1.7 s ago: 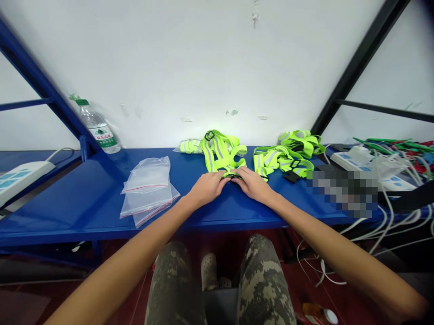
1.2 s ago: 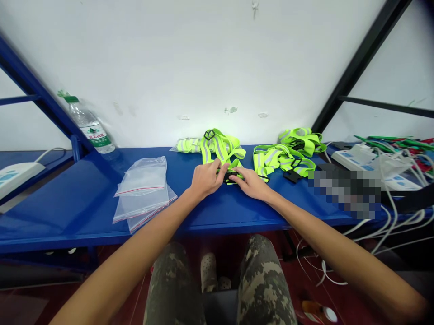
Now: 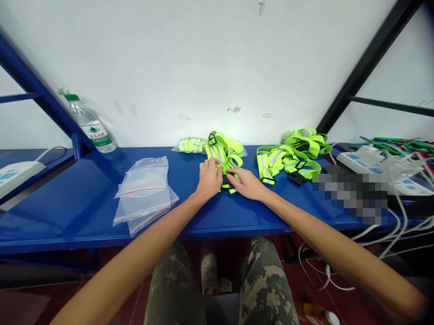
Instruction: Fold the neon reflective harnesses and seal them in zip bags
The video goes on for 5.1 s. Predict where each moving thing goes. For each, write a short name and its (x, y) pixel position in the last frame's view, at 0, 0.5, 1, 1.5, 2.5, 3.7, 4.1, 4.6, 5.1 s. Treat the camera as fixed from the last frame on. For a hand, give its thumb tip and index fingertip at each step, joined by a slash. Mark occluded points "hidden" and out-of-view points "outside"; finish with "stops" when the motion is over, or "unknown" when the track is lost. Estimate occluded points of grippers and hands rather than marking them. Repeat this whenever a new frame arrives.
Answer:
neon yellow reflective harness: (225, 160) (221, 161) (219, 158) (218, 159) (222, 166) (219, 165) (219, 164) (223, 176) (223, 177)
left hand: (220, 167)/(220, 166) (216, 171)/(215, 166) (217, 167)/(216, 168) (211, 161)/(212, 166) (213, 168)/(214, 163) (217, 167)/(217, 163) (215, 160)/(215, 164) (213, 163)/(213, 164) (214, 166)/(212, 161)
right hand: (227, 176)/(223, 174) (224, 194)/(221, 178) (225, 184)/(224, 181) (224, 177)/(222, 171) (229, 172)/(228, 170) (225, 185)/(222, 176) (226, 171)/(223, 169) (228, 169)/(226, 173) (224, 192)/(222, 176)

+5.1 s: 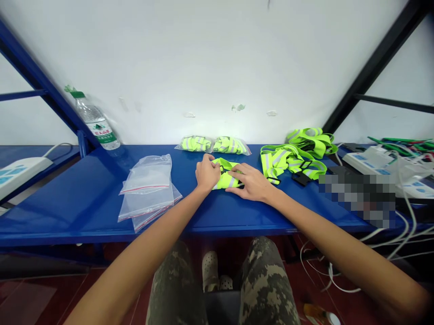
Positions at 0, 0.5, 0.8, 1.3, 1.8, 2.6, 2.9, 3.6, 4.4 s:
neon yellow reflective harness: (226, 175) (228, 170) (226, 168) (223, 165) (224, 166) (226, 169) (227, 161) (225, 166) (194, 177)
left hand: (217, 164)/(214, 160) (221, 158)/(219, 160) (214, 153)/(216, 159) (212, 151)/(215, 156) (212, 153)/(216, 157) (213, 149)/(214, 155) (208, 145)/(208, 154) (205, 150)/(204, 150) (156, 194)/(170, 171)
right hand: (227, 191)/(225, 175) (228, 173)/(231, 174) (227, 164)/(226, 164) (226, 153)/(225, 160) (220, 171)/(223, 166) (221, 174)/(221, 166) (220, 165)/(223, 157) (217, 167)/(219, 159) (189, 179)/(194, 170)

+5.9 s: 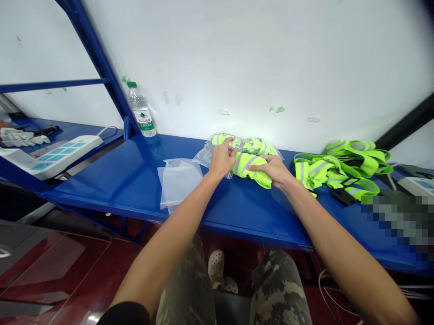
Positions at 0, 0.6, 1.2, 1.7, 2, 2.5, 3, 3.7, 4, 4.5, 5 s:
clear zip bag with red seal: (211, 157) (220, 157) (219, 136) (227, 135) (234, 137) (236, 142) (233, 152) (227, 148) (223, 150) (226, 148) (230, 144)
left hand: (236, 151)/(236, 140) (243, 150)/(245, 140) (246, 150)/(248, 140) (248, 154)/(250, 144) (246, 163)/(251, 146) (247, 168)/(255, 150) (246, 168)/(253, 143) (243, 162)/(245, 145) (247, 161)/(249, 145) (242, 153)/(244, 142) (251, 157)/(253, 147)
right hand: (246, 171)/(248, 163) (244, 166)/(247, 159) (245, 166)/(248, 158) (250, 162)/(261, 156) (253, 157)/(264, 153) (253, 158)/(263, 154) (253, 157)/(261, 155) (249, 162)/(251, 155) (249, 162)/(251, 158) (248, 164)/(250, 160) (250, 159)/(253, 156)

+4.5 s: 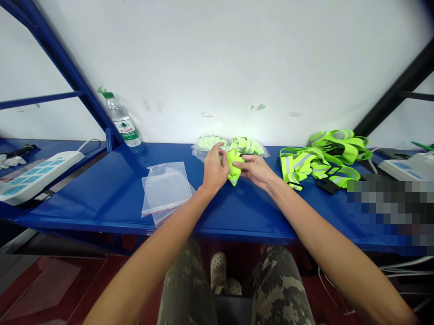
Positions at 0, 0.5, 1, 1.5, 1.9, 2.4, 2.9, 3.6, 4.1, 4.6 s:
neon yellow reflective harness: (233, 165) (236, 164) (236, 162) (231, 161) (230, 159) (229, 159) (229, 157) (237, 158) (238, 162) (233, 170)
clear zip bag with red seal: (210, 152) (213, 147) (220, 153) (222, 156) (227, 156) (229, 158) (230, 157) (240, 156) (239, 158) (235, 167)
left hand: (225, 155)/(226, 144) (234, 159)/(235, 148) (243, 170)/(235, 146) (236, 168)/(232, 144) (233, 165)/(231, 143) (232, 165)/(231, 149) (226, 164)/(230, 155) (249, 161)/(253, 148) (240, 137)/(237, 140) (241, 142)/(238, 148)
right hand: (231, 166)/(234, 162) (233, 160)/(237, 157) (238, 157)/(242, 154) (237, 157)/(236, 156) (237, 159)/(237, 159) (236, 161)/(244, 154) (244, 159)/(243, 155) (264, 152)/(264, 150) (262, 148)/(261, 153) (254, 154)/(256, 161)

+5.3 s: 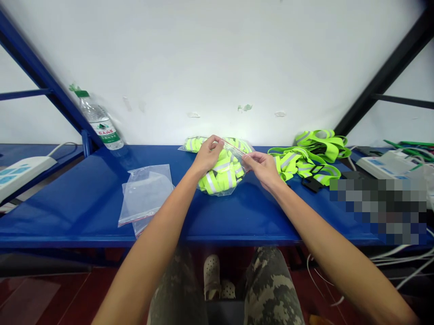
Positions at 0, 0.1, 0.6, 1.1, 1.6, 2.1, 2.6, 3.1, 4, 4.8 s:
neon yellow reflective harness: (221, 174) (221, 174) (223, 177) (227, 179) (228, 181) (229, 180) (229, 180) (230, 182) (234, 179) (235, 182)
clear zip bag with red seal: (222, 170) (222, 170) (223, 172) (227, 174) (228, 177) (229, 176) (229, 177) (231, 177) (236, 176) (236, 179)
left hand: (225, 141)/(224, 146) (226, 141)/(224, 146) (229, 146)/(228, 149) (231, 146)/(230, 150) (234, 153)/(233, 155) (234, 150)/(233, 154) (231, 150)/(231, 154) (233, 151)/(232, 155) (248, 168)/(238, 169) (250, 174)/(241, 177)
right hand: (242, 156)/(242, 160) (243, 157)/(242, 160) (241, 157)/(242, 161) (241, 157)/(241, 160) (241, 161)/(238, 158) (244, 160)/(241, 154) (247, 160)/(241, 156) (240, 156)/(235, 151) (246, 150)/(246, 145) (243, 152)/(244, 156)

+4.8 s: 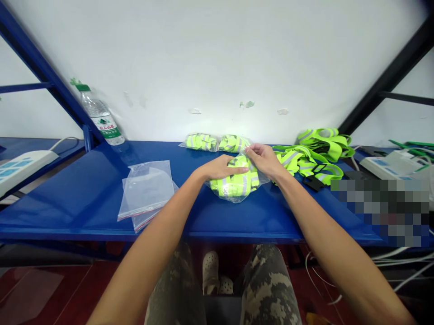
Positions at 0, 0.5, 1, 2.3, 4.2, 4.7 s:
neon yellow reflective harness: (235, 179) (235, 180) (235, 179) (231, 173) (228, 156) (233, 151)
clear zip bag with red seal: (236, 176) (237, 178) (237, 176) (233, 167) (229, 151) (233, 147)
left hand: (250, 171)/(241, 174) (251, 173)/(243, 175) (250, 173)/(241, 174) (240, 163)/(235, 158) (223, 134)/(219, 135) (219, 134)/(224, 156)
right hand: (244, 149)/(245, 153) (245, 149)/(245, 153) (244, 151)/(246, 157) (245, 152)/(257, 162) (230, 166)/(230, 165) (228, 166)/(227, 155)

